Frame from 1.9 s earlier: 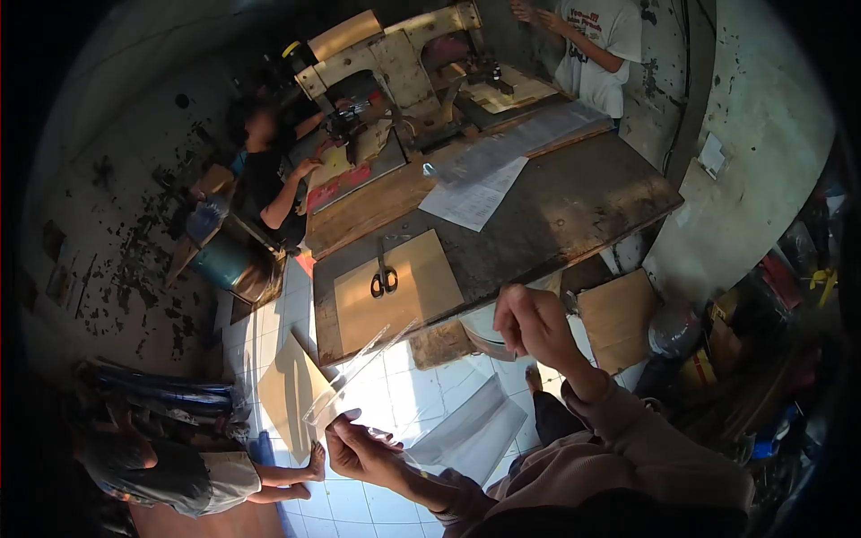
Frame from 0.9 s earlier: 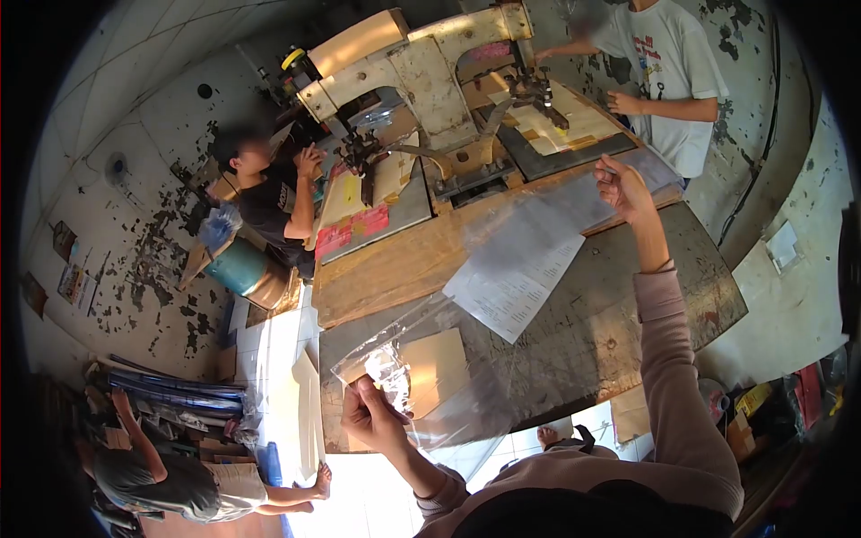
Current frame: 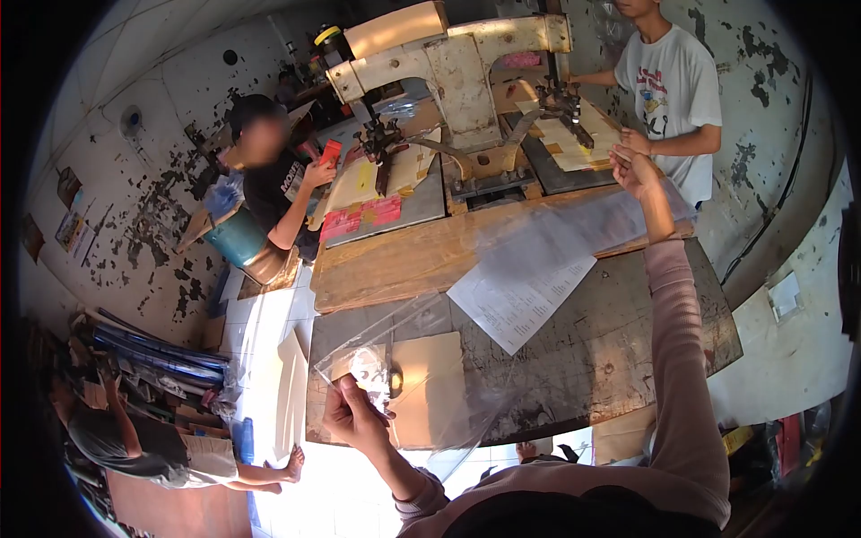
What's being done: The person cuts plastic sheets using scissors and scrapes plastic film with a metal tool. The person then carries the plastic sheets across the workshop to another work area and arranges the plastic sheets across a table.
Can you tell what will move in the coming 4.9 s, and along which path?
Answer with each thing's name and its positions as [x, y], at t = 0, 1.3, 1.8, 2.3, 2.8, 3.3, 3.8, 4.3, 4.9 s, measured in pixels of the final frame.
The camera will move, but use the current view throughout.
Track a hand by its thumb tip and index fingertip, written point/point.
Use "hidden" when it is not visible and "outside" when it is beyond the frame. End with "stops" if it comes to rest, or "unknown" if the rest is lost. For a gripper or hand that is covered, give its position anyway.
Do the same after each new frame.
clear plastic sheet: [410, 377] [369, 398] outside outside hidden hidden hidden hidden hidden
left hand: [341, 377]/[361, 389] [301, 411]/[322, 417] outside unknown
right hand: [617, 146]/[614, 147] [600, 95]/[588, 71] outside outside unknown

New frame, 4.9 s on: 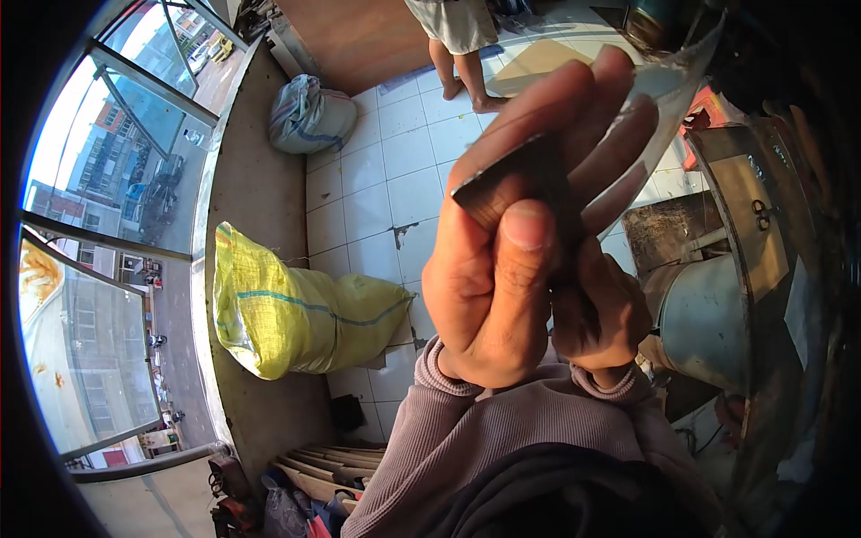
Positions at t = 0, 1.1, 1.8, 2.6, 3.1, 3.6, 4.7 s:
clear plastic sheet: [659, 114] [616, 103] [531, 122] [528, 287] [533, 301] [527, 296] [498, 288]
long flat metal strip tool: [558, 229] [605, 210] [642, 222] [612, 265] [582, 273] [569, 271] [553, 262]
left hand: [521, 219]/[535, 67] [565, 189]/[612, 144] [579, 219]/[537, 91] [507, 168]/[538, 151] [509, 241]/[523, 172] [498, 242]/[503, 182] [468, 229]/[483, 180]
right hand: [542, 278]/[581, 232] [561, 258]/[604, 179] [600, 220]/[579, 173] [600, 260]/[631, 221] [575, 281]/[582, 260] [569, 279]/[568, 263] [549, 272]/[550, 253]

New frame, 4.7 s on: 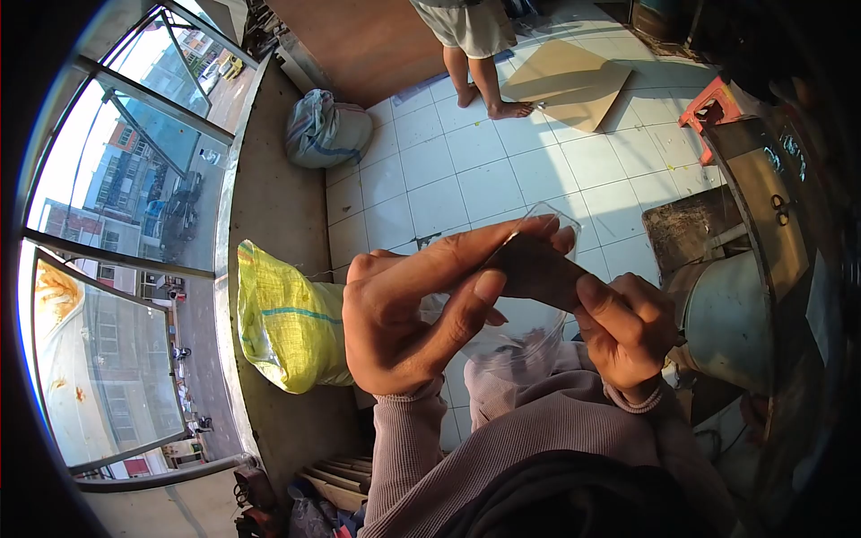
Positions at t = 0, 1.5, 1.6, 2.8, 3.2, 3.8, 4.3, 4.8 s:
clear plastic sheet: [525, 330] [551, 315] [559, 319] [589, 226] [594, 229] [587, 231] [581, 244] [579, 248]
long flat metal strip tool: [579, 289] [649, 259] [662, 265] [598, 337] [591, 340] [586, 343] stops
left hand: [494, 276]/[507, 215] [598, 239]/[609, 214] [605, 254]/[615, 215] [542, 367]/[559, 220] [548, 367]/[559, 226] [539, 349]/[559, 238] [517, 355]/[545, 260] [525, 363]/[552, 262]
right hand: [574, 296]/[576, 283] [611, 269]/[621, 248] [624, 261]/[631, 268] [589, 340]/[580, 320] [587, 348]/[574, 324] [575, 351]/[565, 335] stops

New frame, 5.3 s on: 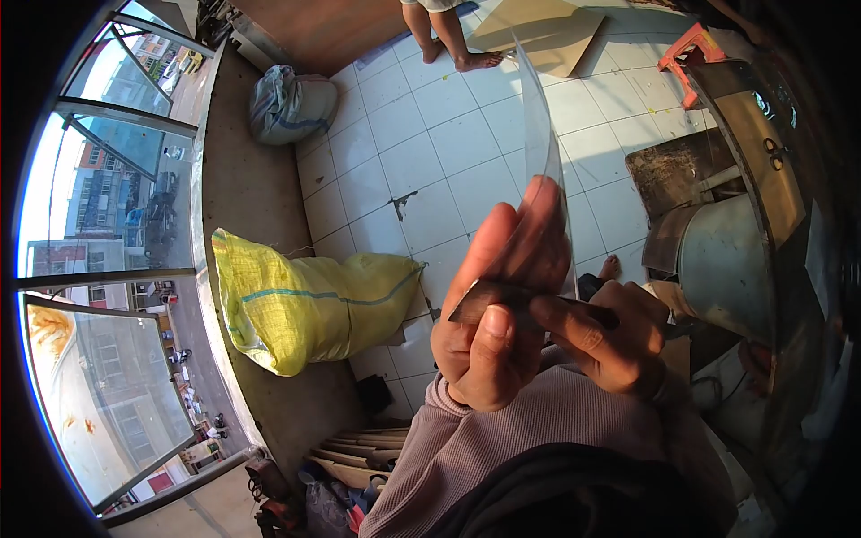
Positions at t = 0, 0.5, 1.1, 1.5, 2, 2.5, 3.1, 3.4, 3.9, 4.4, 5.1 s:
clear plastic sheet: [541, 168] [543, 161] [515, 162] [516, 165] [509, 166] [508, 190] [528, 206] [515, 198] [553, 200] [721, 248] [762, 261]
long flat metal strip tool: [565, 311] [570, 304] [558, 304] [550, 308] [547, 307] [550, 308] [561, 322] [567, 319] [602, 300] [758, 293] [760, 265]
left hand: [498, 333]/[487, 197] [512, 321]/[498, 191] [491, 322]/[478, 197] [490, 323]/[454, 200] [483, 325]/[455, 199] [500, 315]/[446, 196] [497, 323]/[458, 213] [478, 295]/[441, 208] [527, 288]/[469, 163] [734, 167]/outside [783, 244]/[728, 95]
right hand: [558, 320]/[540, 301] [558, 317]/[544, 292] [543, 316]/[524, 296] [548, 317]/[523, 299] [547, 312]/[511, 301] [534, 324]/[516, 291] [538, 338]/[520, 305] [529, 329]/[507, 298] [554, 302]/[549, 242] [756, 287]/[757, 223] [766, 258]/[750, 252]

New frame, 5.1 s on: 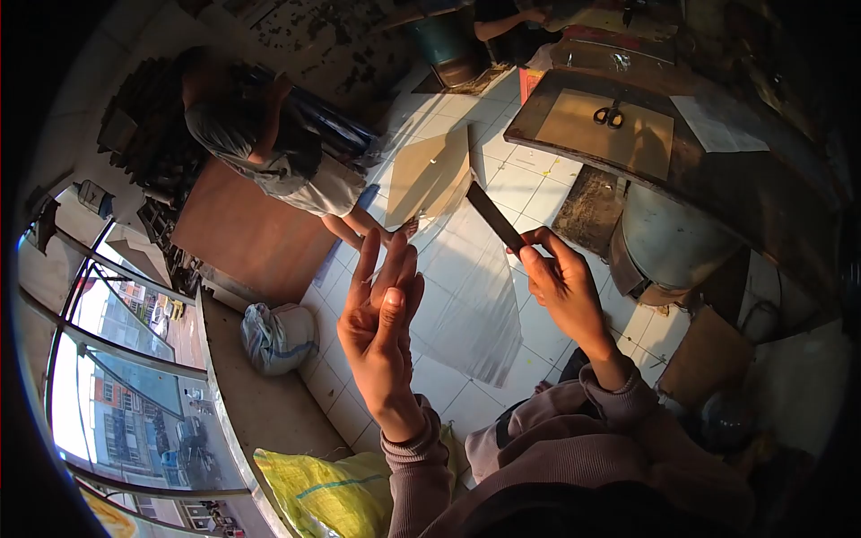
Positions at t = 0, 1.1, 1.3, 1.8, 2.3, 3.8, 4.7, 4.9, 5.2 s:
clear plastic sheet: [457, 282] [378, 283] [379, 290] [367, 301] [357, 317] [343, 350] stops
long flat metal strip tool: [531, 258] [458, 358] [448, 369] [441, 379] [440, 391] [423, 412] stops
left hand: [397, 287]/[370, 240] [370, 357]/[357, 296] [368, 374]/[356, 309] [360, 381]/[341, 318] [352, 397]/[330, 343] [349, 425]/[309, 379] unknown
right hand: [521, 254]/[521, 259] [448, 367]/[420, 333] [441, 380]/[411, 350] [438, 391]/[408, 367] [437, 398]/[404, 387] [422, 423]/[399, 413] stops

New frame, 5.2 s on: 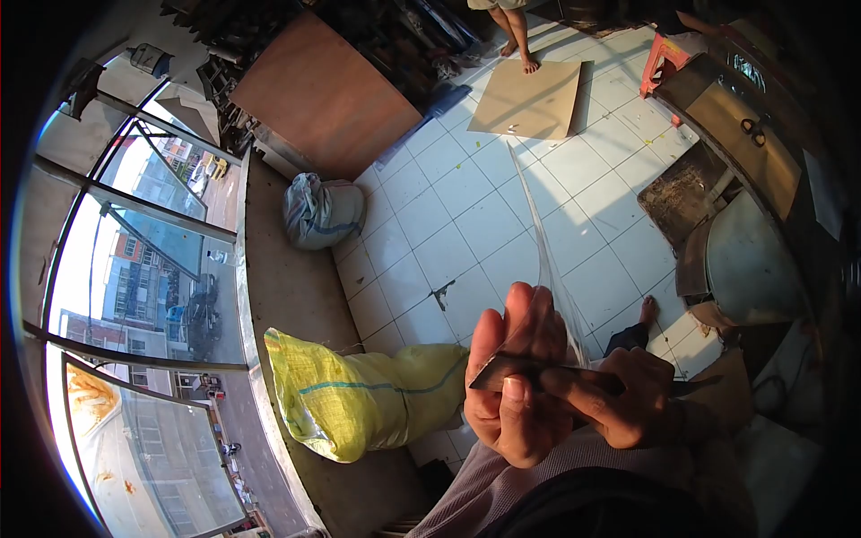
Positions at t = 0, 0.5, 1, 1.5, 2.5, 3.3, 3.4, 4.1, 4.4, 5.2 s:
clear plastic sheet: [552, 276] [563, 268] [565, 274] [550, 301] [529, 384] [544, 403] [548, 403] [558, 406] [557, 408] [554, 415]
long flat metal strip tool: [583, 382] [595, 374] [595, 380] [579, 408] [613, 338] [630, 370] [632, 372] [630, 384] stops
left hand: [510, 397]/[464, 316] [534, 393]/[493, 307] [534, 404]/[498, 319] [496, 440]/[454, 361] [502, 392]/[496, 303] [527, 397]/[530, 344] [533, 399]/[538, 347] [538, 394]/[545, 368] [536, 396]/[542, 370] [533, 402]/[537, 372]
right hand: [570, 391]/[557, 377] [571, 388]/[566, 368] [575, 395]/[572, 377] [556, 417]/[545, 404] [570, 339]/[591, 332] [596, 392]/[633, 367] [595, 393]/[633, 369] [593, 406]/[639, 378] [590, 408]/[641, 381] [593, 409]/[630, 372]

